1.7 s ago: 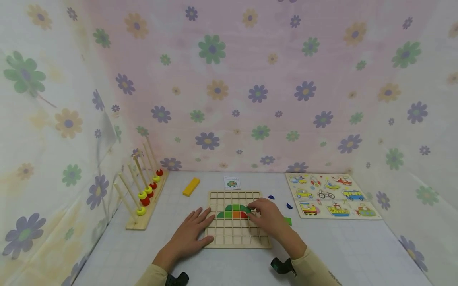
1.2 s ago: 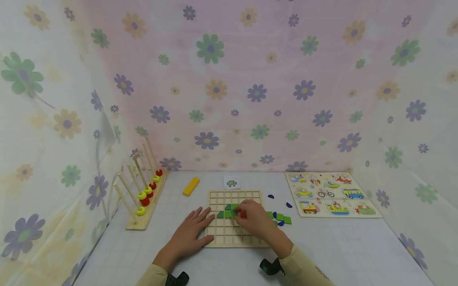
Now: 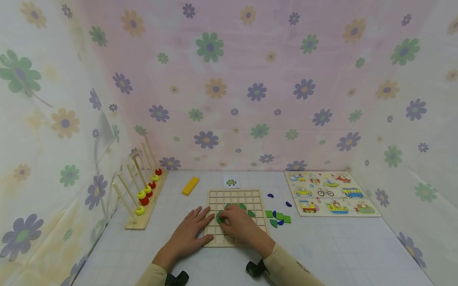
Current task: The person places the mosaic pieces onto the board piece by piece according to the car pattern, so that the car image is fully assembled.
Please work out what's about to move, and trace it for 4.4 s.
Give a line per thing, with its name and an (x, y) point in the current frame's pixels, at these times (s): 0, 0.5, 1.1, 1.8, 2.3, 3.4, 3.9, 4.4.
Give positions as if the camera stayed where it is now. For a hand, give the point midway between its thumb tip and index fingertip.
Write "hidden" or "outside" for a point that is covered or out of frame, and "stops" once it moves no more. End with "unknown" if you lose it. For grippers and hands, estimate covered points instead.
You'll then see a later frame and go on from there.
right hand: (223, 223) (224, 223) (227, 220) (263, 208) (273, 210) (273, 215) (273, 212) (267, 212)

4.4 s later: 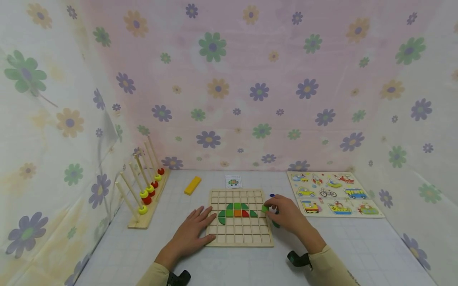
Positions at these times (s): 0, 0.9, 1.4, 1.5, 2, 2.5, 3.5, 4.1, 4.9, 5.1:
light green square tile: (265, 209) (252, 209) (245, 210) (244, 210) (235, 212) (231, 216) (229, 220) stops
right hand: (269, 212) (255, 212) (248, 213) (246, 213) (239, 215) (234, 220) (233, 224) (248, 215) (277, 211) (281, 212)

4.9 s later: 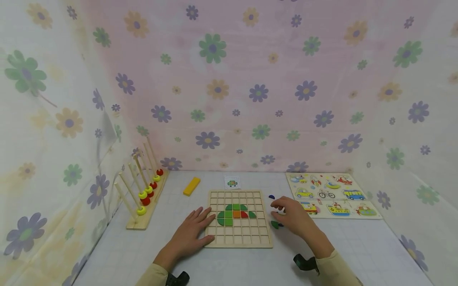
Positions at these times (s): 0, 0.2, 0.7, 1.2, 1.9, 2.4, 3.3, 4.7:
light green square tile: (281, 217) (281, 217) (281, 217) (282, 218) (281, 214) (280, 211) (265, 210) (238, 217)
right hand: (275, 212) (280, 213) (288, 219) (287, 221) (285, 218) (284, 215) (269, 213) (243, 219)

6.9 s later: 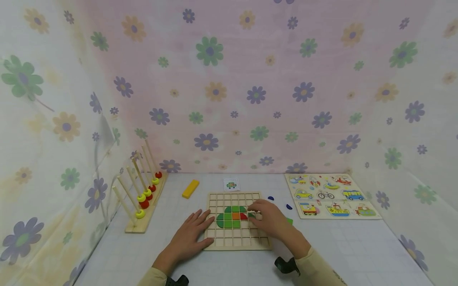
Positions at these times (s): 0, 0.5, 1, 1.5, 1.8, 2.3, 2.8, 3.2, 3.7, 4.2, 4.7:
light green square tile: (290, 221) (289, 221) (289, 221) (288, 221) (288, 221) (288, 221) (280, 216) (270, 216) (261, 216) (253, 217) (248, 218)
right hand: (252, 217) (271, 213) (286, 214) (292, 223) (292, 225) (292, 224) (284, 218) (274, 219) (265, 219) (258, 220) (250, 222)

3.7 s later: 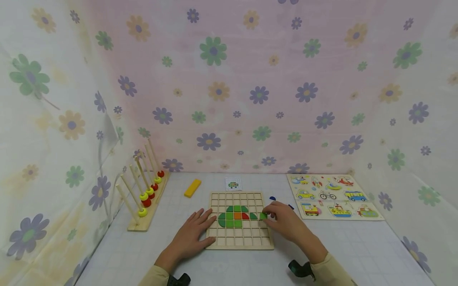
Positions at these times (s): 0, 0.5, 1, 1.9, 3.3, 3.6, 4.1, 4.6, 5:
light green square tile: (263, 216) (255, 216) (250, 218) (246, 223) stops
right hand: (267, 219) (259, 220) (252, 222) (249, 226) (278, 212) (279, 221) (279, 229) stops

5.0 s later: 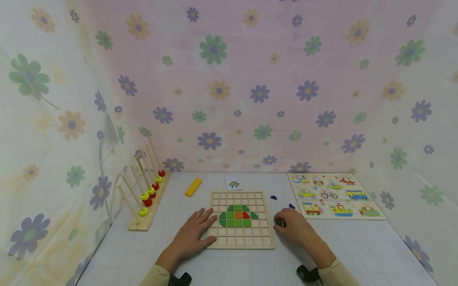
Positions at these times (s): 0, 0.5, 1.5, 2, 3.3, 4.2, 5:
dark green quarter-circle tile: (279, 222) (275, 216) (257, 219) (256, 220) stops
right hand: (278, 227) (275, 220) (257, 224) (257, 224) (286, 213) (287, 227) (286, 227)

